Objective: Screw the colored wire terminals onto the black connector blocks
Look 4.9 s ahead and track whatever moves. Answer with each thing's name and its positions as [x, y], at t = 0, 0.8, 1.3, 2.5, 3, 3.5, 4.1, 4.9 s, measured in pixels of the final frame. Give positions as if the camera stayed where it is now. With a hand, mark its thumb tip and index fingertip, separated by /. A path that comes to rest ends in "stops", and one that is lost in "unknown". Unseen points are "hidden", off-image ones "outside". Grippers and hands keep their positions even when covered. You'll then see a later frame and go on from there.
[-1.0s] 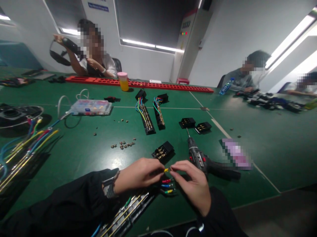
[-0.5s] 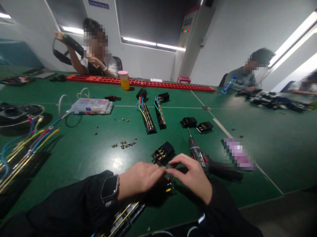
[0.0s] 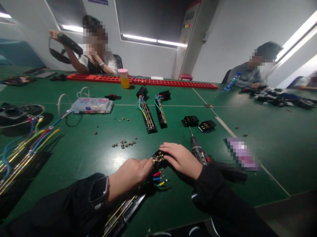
black cordless drill: [202, 157] [202, 157] [202, 157] [202, 157] [202, 157] [203, 164] [232, 162] [223, 177]
left hand: [149, 167]/[153, 165] [151, 166]/[153, 167] [151, 168]/[155, 168] [154, 166]/[154, 168] stops
right hand: [165, 157]/[159, 150] [168, 165]/[160, 162] [168, 166]/[160, 163] [181, 157]/[172, 150] [213, 167]/[206, 158] [212, 169]/[202, 150] [222, 169]/[209, 166] [215, 192]/[207, 195]

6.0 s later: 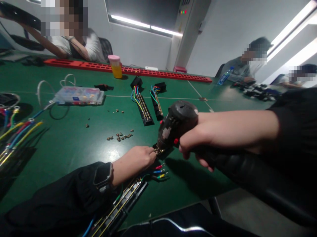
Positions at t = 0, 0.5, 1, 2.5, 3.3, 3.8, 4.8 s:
black cordless drill: [179, 126] [191, 127] [190, 127] [187, 133] stops
right hand: [180, 154]/[179, 154] [191, 152]/[195, 153] [190, 153]/[193, 153] [187, 159]/[189, 158] [186, 160]/[187, 157] [187, 160]/[189, 159] [187, 159]/[192, 159]

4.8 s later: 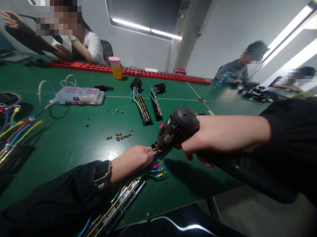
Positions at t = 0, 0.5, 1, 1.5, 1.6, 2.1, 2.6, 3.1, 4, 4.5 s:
left hand: [154, 158]/[151, 160] [154, 158]/[151, 160] [154, 158]/[151, 159] [153, 158]/[151, 159] [154, 158]/[152, 159] [155, 159]/[150, 154] [158, 158]/[158, 146] stops
right hand: [183, 155]/[187, 155] [184, 155]/[184, 155] [184, 155]/[185, 155] [184, 156]/[184, 155] [184, 157]/[181, 155] [183, 157]/[188, 156] [181, 158]/[185, 159] [182, 161]/[190, 163] [180, 159]/[192, 163] [183, 159]/[186, 160]

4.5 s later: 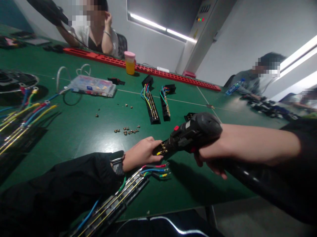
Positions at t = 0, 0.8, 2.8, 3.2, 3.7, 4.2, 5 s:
black cordless drill: [198, 134] [198, 138] [206, 161] [198, 162] [201, 155] [207, 144] [207, 144]
black rail with brass rods and colored wires: [128, 192] [128, 192] [128, 192] [130, 199] [130, 192] [133, 188] [131, 188]
left hand: [163, 158]/[164, 146] [163, 158]/[161, 150] [156, 156]/[163, 138] [161, 169]/[163, 170] [161, 161]/[163, 158] [159, 158]/[160, 159] [158, 157]/[161, 157]
right hand: [199, 163]/[202, 164] [197, 165]/[210, 169] [216, 165]/[202, 140] [208, 167]/[196, 144] [144, 130]/[139, 125] [146, 131]/[146, 129] [160, 148]/[161, 150]

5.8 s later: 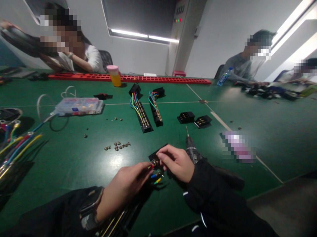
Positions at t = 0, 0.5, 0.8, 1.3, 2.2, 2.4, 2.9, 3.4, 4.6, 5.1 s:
black connector block: [158, 157] [161, 160] [162, 162] [161, 164] [161, 164] [160, 164] [162, 161] stops
black rail with brass rods and colored wires: [126, 209] [122, 207] [123, 207] [124, 206] [125, 206] [124, 205] [125, 202] stops
left hand: [150, 174]/[152, 168] [146, 172]/[149, 169] [146, 169]/[149, 168] [148, 169]/[150, 168] [149, 171]/[149, 171] [149, 170]/[147, 171] [151, 167]/[150, 167] stops
right hand: [159, 155]/[157, 157] [166, 163]/[157, 153] [164, 167]/[154, 155] [164, 168]/[155, 161] [164, 168]/[156, 160] [163, 168]/[155, 159] [164, 166]/[156, 156] stops

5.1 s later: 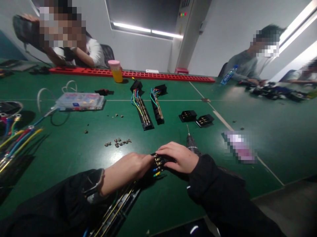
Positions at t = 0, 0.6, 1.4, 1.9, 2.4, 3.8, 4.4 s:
black cordless drill: [193, 146] [193, 146] [193, 146] [193, 146] [193, 146] [193, 146] [195, 163]
right hand: [164, 163]/[155, 154] [164, 163]/[156, 155] [165, 161]/[158, 150] [164, 161]/[157, 153] [164, 161]/[157, 153] [209, 173]/[200, 158] [208, 172]/[197, 157]

